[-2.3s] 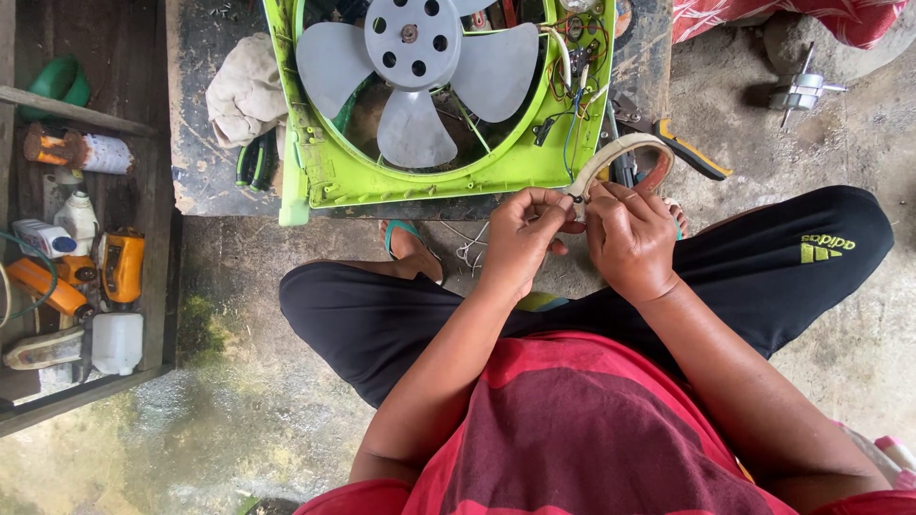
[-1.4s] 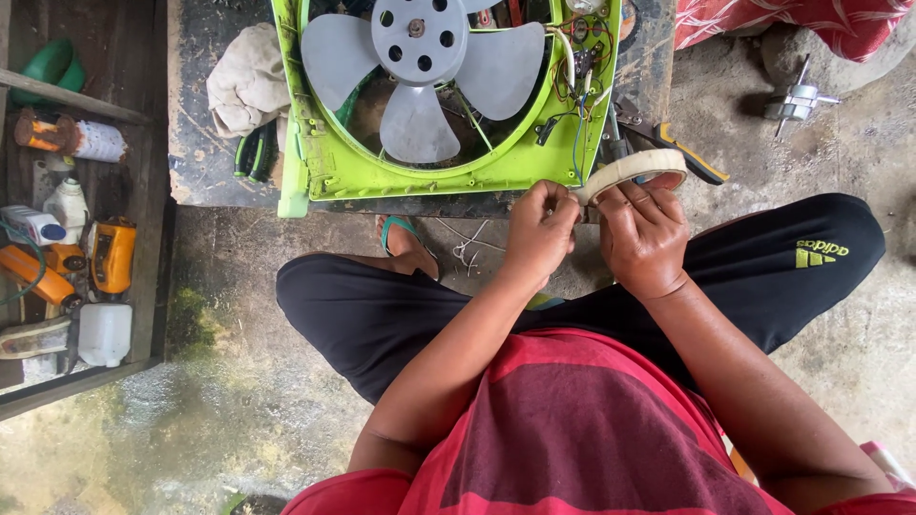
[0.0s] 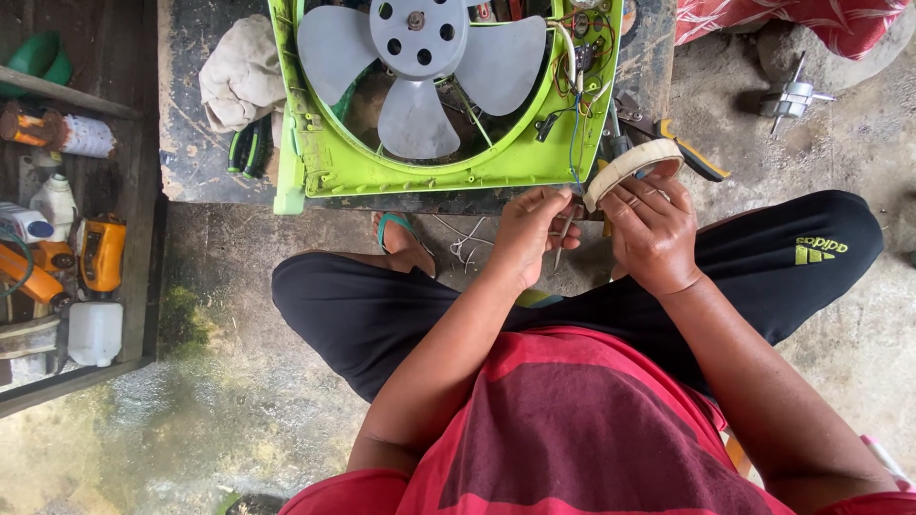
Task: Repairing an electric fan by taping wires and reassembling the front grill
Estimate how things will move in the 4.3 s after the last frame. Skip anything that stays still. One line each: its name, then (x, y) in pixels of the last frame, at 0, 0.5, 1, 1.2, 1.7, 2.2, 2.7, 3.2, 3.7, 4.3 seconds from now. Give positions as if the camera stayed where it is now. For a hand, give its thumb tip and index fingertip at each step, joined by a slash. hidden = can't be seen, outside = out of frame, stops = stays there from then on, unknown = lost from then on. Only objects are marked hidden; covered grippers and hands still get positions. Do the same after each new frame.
roll of masking tape: (634, 166) (633, 161) (635, 162) (633, 163) (639, 167) (647, 172) (630, 196) (622, 203) (614, 190) (610, 176)
grey power cord with spliced wires: (571, 215) (573, 215) (574, 218) (578, 218) (579, 219) (579, 219) (582, 219) (590, 217) (601, 167) (606, 152)
left hand: (568, 192)/(569, 205) (582, 191)/(575, 207) (579, 190)/(577, 205) (582, 188)/(578, 203) (588, 194)/(588, 202) (583, 199)/(585, 203) (584, 206)/(583, 204) (594, 203)/(590, 195) (603, 181)/(606, 164) (613, 167)/(613, 147)
right hand: (611, 198)/(602, 200) (609, 194)/(600, 197) (611, 195)/(601, 193) (610, 201)/(597, 194) (625, 202)/(602, 190) (625, 194)/(614, 193) (608, 234)/(605, 227) (594, 233)/(599, 225) (600, 219)/(609, 207) (607, 202)/(632, 174)

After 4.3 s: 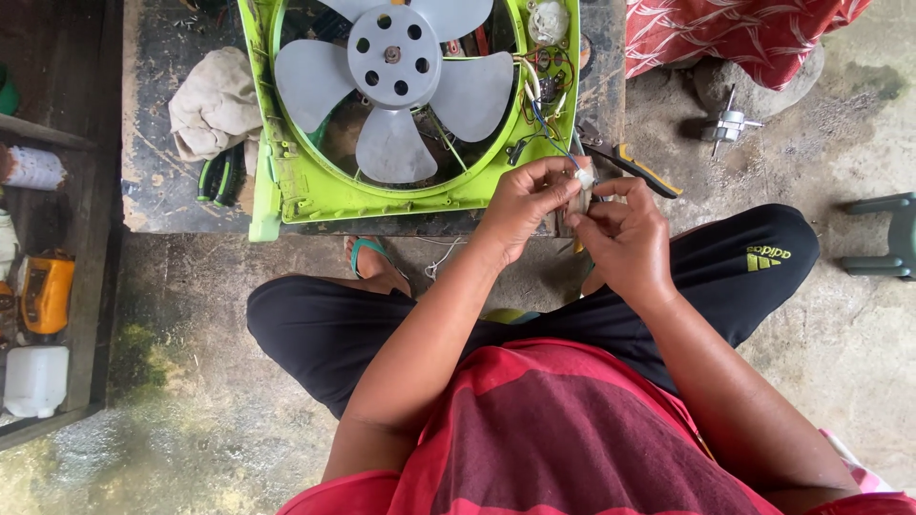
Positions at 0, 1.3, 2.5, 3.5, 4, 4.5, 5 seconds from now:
roll of masking tape: (580, 192) (562, 209) (526, 264) (511, 253) (513, 251) (520, 252) (525, 249)
grey power cord with spliced wires: (575, 170) (559, 208) (556, 235) (535, 223) (536, 217) (539, 215) (537, 209)
left hand: (582, 183)/(581, 166) (550, 225)/(565, 192) (532, 263)/(550, 242) (519, 233)/(535, 231) (527, 242)/(543, 232) (520, 235)/(539, 222) (531, 227)/(535, 217)
right hand: (578, 216)/(599, 190) (571, 218)/(561, 207) (569, 230)/(558, 232) (542, 228)/(539, 217) (541, 219)/(534, 204) (547, 221)/(540, 207) (548, 210)/(539, 206)

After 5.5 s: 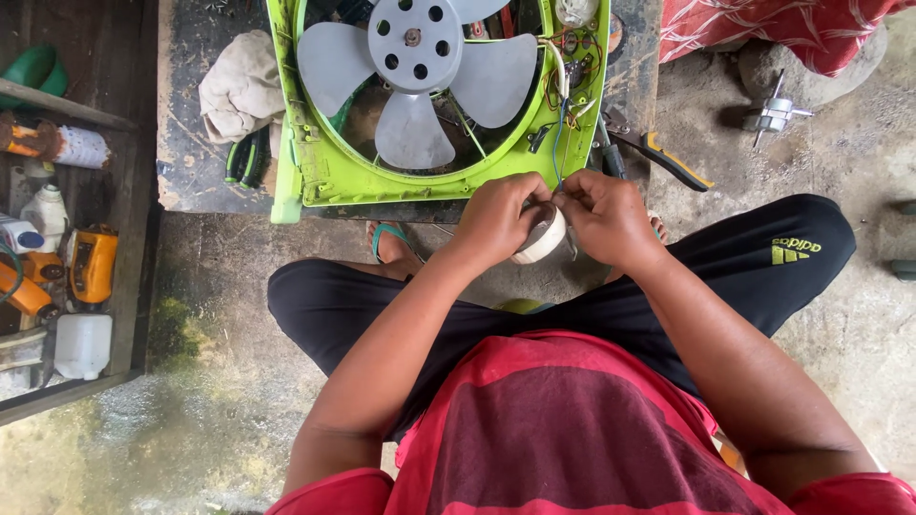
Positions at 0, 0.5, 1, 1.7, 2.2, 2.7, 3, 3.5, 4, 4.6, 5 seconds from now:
roll of masking tape: (538, 235) (521, 277) (561, 281) (556, 259) (570, 254) (566, 256) (560, 261) stops
grey power cord with spliced wires: (555, 196) (577, 201) (564, 196) (558, 193) stops
left hand: (543, 212)/(546, 204) (520, 258)/(519, 255) (558, 263)/(557, 258) (551, 240)/(552, 237) (560, 240)/(562, 237) (553, 239)/(554, 234) stops
right hand: (562, 196)/(560, 194) (575, 189)/(578, 183) (563, 179)/(564, 181) (561, 177)/(568, 175) (565, 181)/(562, 177) (567, 183)/(563, 179) (563, 188)/(561, 187) (572, 197)/(563, 178) (562, 189)/(558, 180) (563, 189)/(558, 190) (567, 194)/(564, 182)

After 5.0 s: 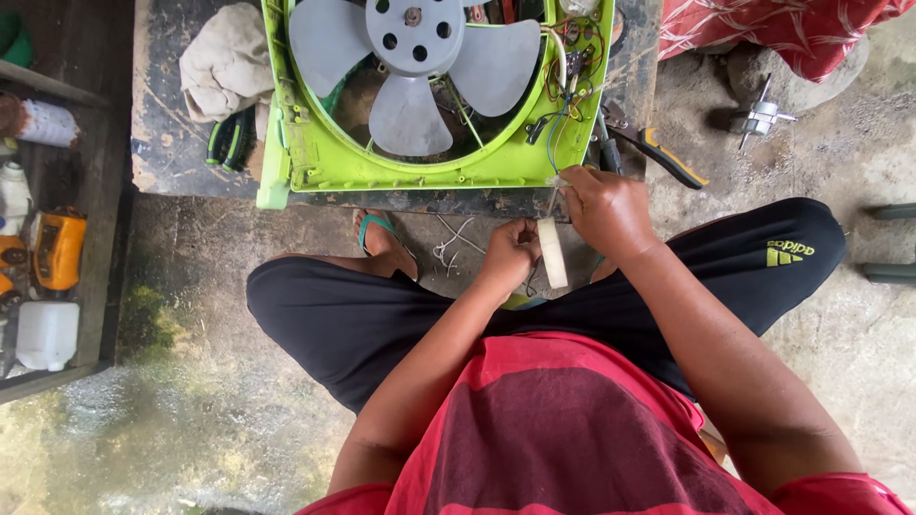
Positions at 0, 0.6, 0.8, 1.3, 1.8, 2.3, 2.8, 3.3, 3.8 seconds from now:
roll of masking tape: (550, 253) (500, 283) (501, 283) (500, 284) (510, 284) (554, 246) (552, 254) (552, 257) (547, 247)
left hand: (547, 236)/(549, 236) (490, 270)/(495, 261) (489, 269)/(493, 259) (489, 270)/(491, 264) (497, 276)/(503, 262) (563, 227)/(561, 227) (561, 231)/(557, 232) (551, 237)/(549, 236) (545, 227)/(542, 226)
right hand: (566, 188)/(563, 176) (568, 196)/(560, 178) (568, 200)/(559, 182) (570, 190)/(563, 191) (574, 191)/(571, 192) (568, 187)/(564, 186) (570, 176)/(542, 164) (571, 169)/(560, 168) (574, 171)/(571, 173)

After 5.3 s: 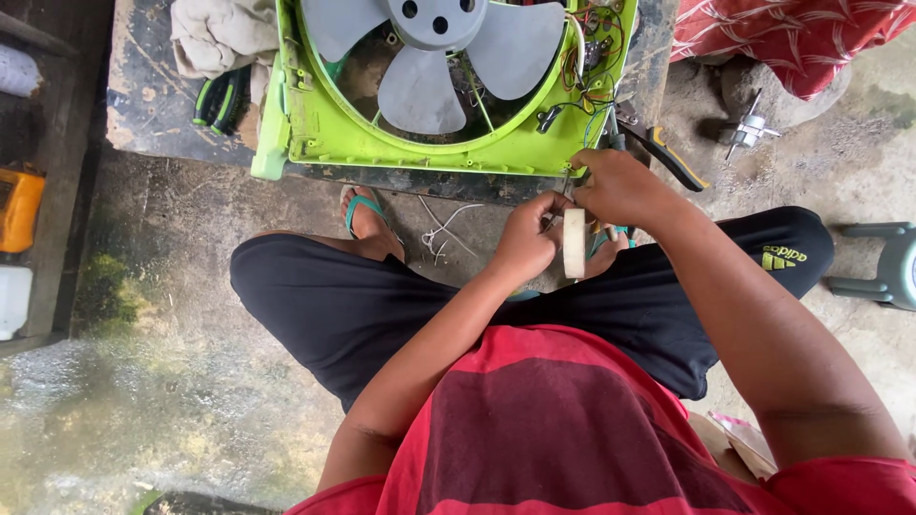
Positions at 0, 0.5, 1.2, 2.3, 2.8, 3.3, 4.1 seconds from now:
roll of masking tape: (574, 243) (571, 243) (573, 241) (565, 243) (561, 250) (390, 225) (230, 85)
left hand: (572, 222)/(576, 213) (568, 222)/(572, 214) (565, 222)/(570, 213) (560, 221)/(568, 210) (546, 231)/(556, 218) (371, 205)/(365, 199) (229, 86)/(211, 94)
right hand: (582, 188)/(572, 166) (595, 176)/(586, 158) (568, 121)/(578, 131) (548, 163)/(563, 123) (566, 157)/(568, 142) (585, 205)/(575, 199) (592, 219)/(583, 208)

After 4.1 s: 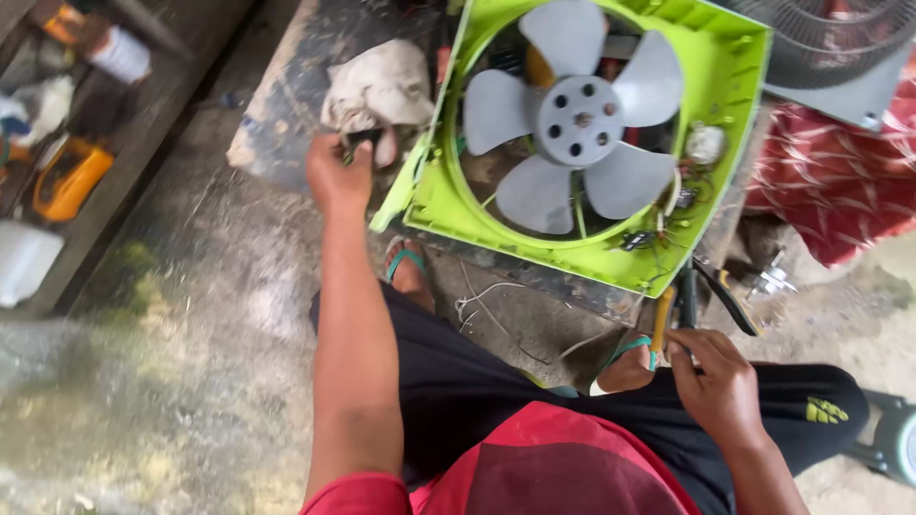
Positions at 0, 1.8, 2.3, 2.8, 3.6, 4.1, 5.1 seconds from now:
grey fan grill: (837, 36) hidden outside outside (683, 138) (630, 149) (624, 144)
left hand: (364, 141)/(345, 143) (371, 218)/(358, 196) (370, 227)/(357, 205) (378, 263)/(357, 237) (560, 196)/(525, 120) (528, 161)/(509, 97) (560, 274)/(507, 206)

